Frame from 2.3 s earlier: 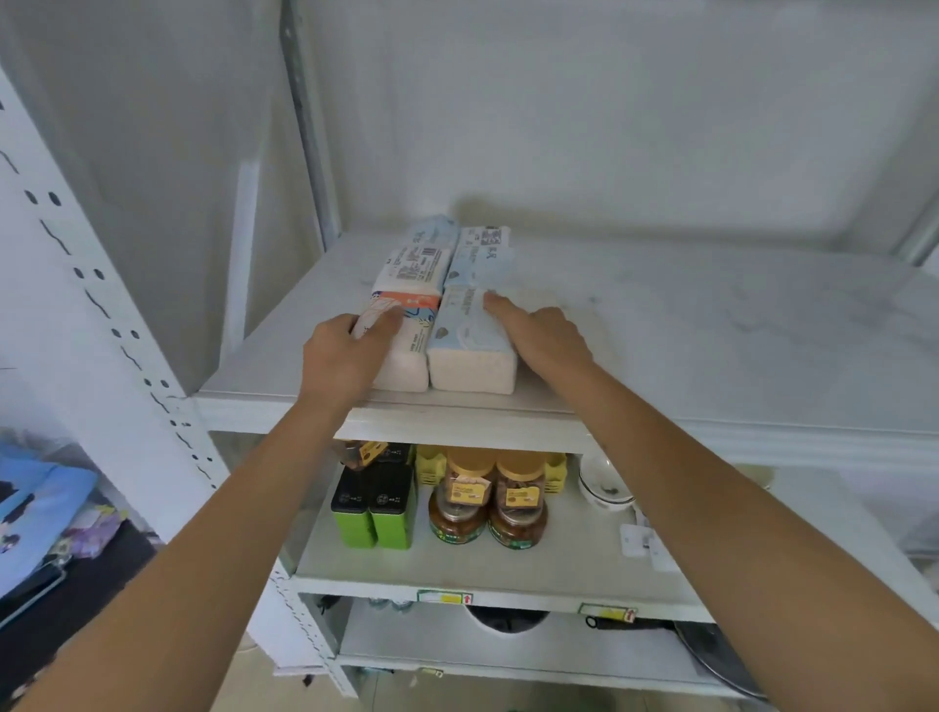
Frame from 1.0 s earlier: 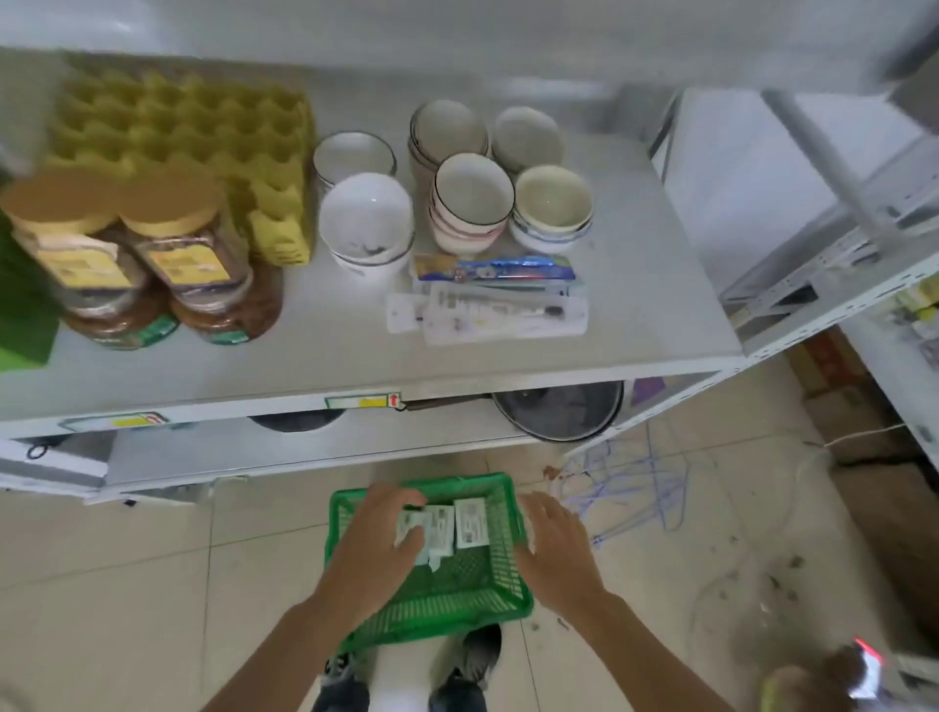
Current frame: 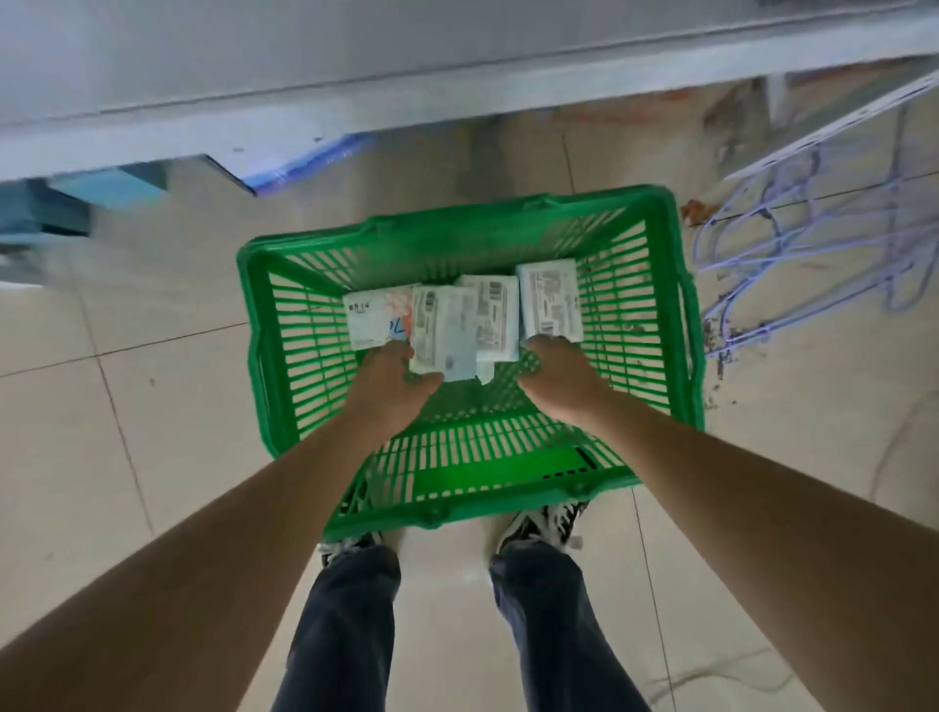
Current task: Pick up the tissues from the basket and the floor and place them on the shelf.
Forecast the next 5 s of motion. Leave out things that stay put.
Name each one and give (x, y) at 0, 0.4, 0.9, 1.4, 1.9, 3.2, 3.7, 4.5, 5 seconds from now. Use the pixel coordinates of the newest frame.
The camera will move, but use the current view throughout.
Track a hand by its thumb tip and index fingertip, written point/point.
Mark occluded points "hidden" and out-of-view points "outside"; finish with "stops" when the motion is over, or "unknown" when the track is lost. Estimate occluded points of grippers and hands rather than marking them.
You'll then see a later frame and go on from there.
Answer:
white and pale blue tissue pack: (445, 332) (430, 337) (413, 332) (371, 332) hidden hidden hidden hidden hidden
white tissue pack with loose flap: (493, 317) (486, 319) (474, 329) (476, 362) (545, 331) hidden hidden hidden hidden
left hand: (439, 373)/(411, 349) (455, 380)/(435, 347) (468, 405)/(438, 377) (428, 415)/(408, 381) (469, 380)/(438, 338) unknown
right hand: (528, 378)/(526, 348) (483, 300)/(507, 289) (477, 324)/(511, 291) (462, 373)/(479, 347) (506, 322)/(511, 311) unknown

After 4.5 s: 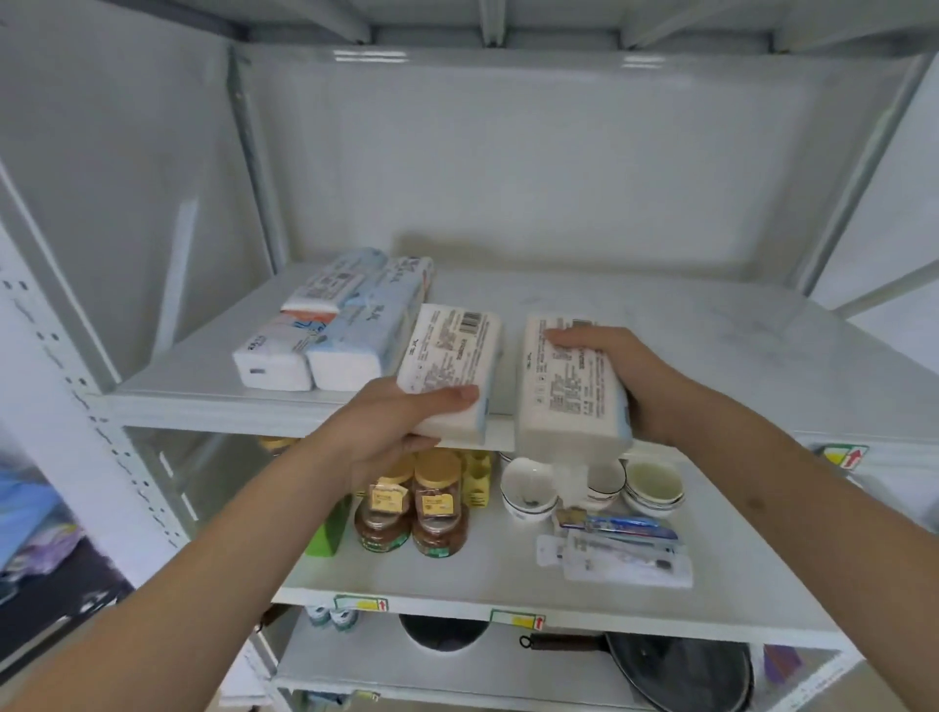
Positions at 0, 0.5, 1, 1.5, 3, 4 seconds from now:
white and pale blue tissue pack: (450, 368) (458, 332) (461, 271) (463, 270) (453, 263) hidden
white tissue pack with loose flap: (571, 388) (543, 348) (531, 285) (522, 285) (499, 279) hidden
left hand: (478, 398)/(465, 381) (492, 351)/(470, 344) (491, 278)/(462, 278) (490, 280)/(464, 279) (468, 288)/(471, 272) outside/(548, 706)
right hand: (547, 347)/(552, 360) (524, 311)/(524, 328) (517, 253)/(513, 267) (507, 266)/(505, 278) (528, 271)/(523, 284) outside

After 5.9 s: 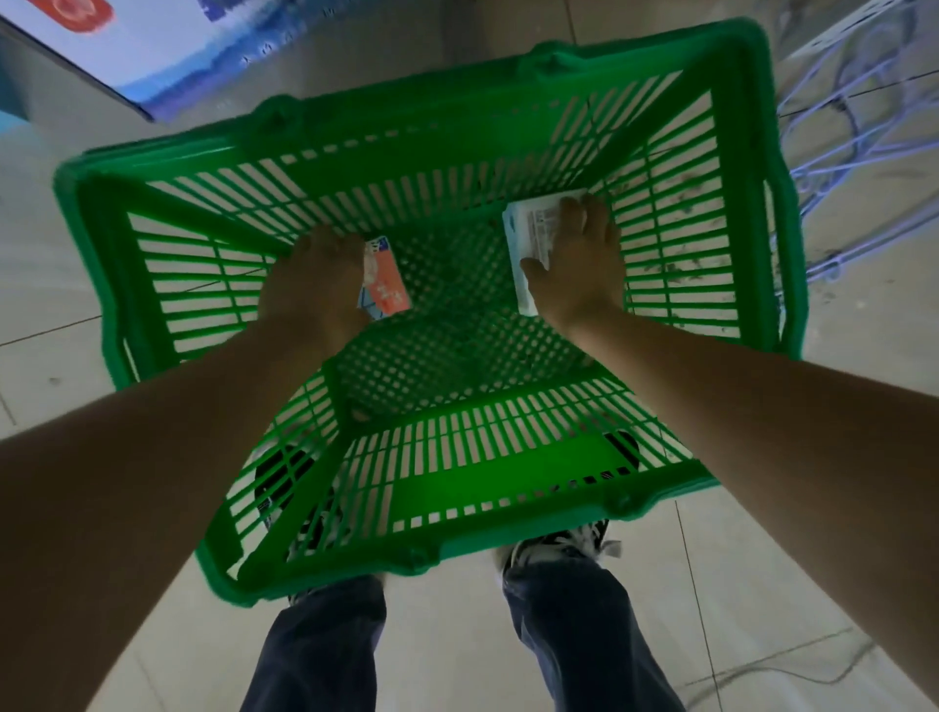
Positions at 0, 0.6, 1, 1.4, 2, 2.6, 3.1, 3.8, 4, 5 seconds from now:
white and orange tissue pack: (370, 280) (395, 356) (408, 362) (400, 335) (314, 179) hidden hidden hidden hidden hidden
white tissue pack with barcode: (546, 250) (506, 322) (496, 339) (517, 317) (864, 119) hidden hidden hidden hidden hidden
left hand: (364, 322)/(345, 252) (406, 405)/(361, 349) (433, 405)/(378, 363) (425, 394)/(410, 341) (433, 434)/(412, 238) unknown
right hand: (526, 258)/(571, 199) (483, 317)/(507, 298) (477, 337)/(494, 316) (489, 293)/(500, 291) outside/(742, 35) unknown

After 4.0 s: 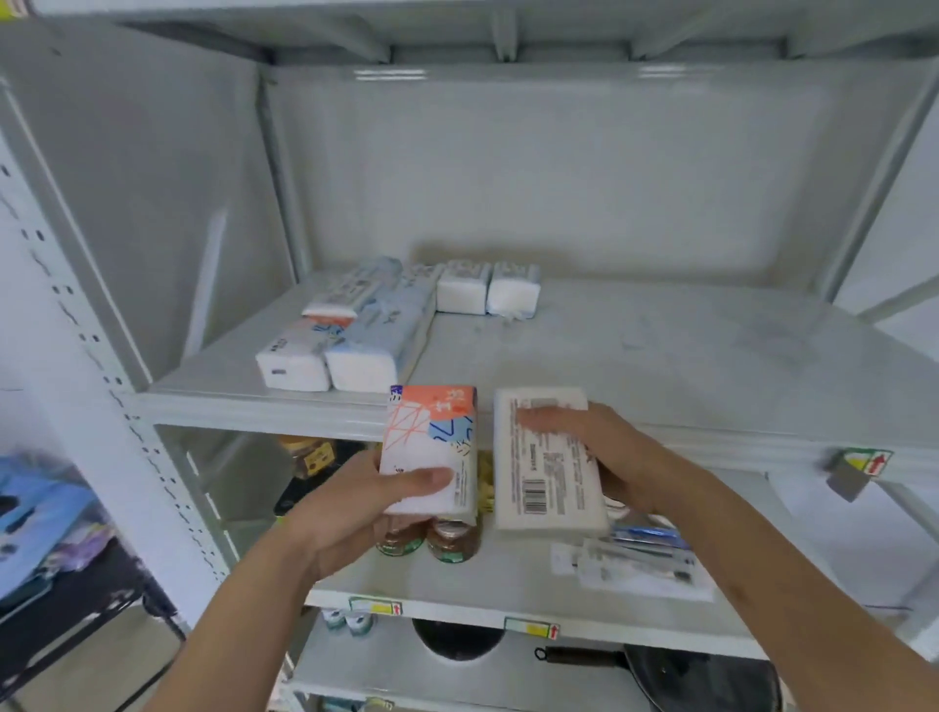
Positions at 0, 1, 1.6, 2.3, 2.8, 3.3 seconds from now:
white and orange tissue pack: (430, 451) (467, 308) (470, 324) (457, 326) (458, 313) (463, 311)
white tissue pack with barcode: (547, 460) (537, 332) (529, 336) (521, 328) (510, 317) (509, 315)
left hand: (450, 490)/(451, 455) (484, 334)/(443, 312) (476, 316)/(450, 303) (437, 320)/(449, 308) (442, 309)/(447, 302) (464, 297)/(461, 277)
right hand: (519, 427)/(519, 435) (525, 303)/(532, 315) (545, 290)/(559, 302) (530, 351)/(543, 310) (520, 340)/(535, 303) (508, 304)/(527, 290)

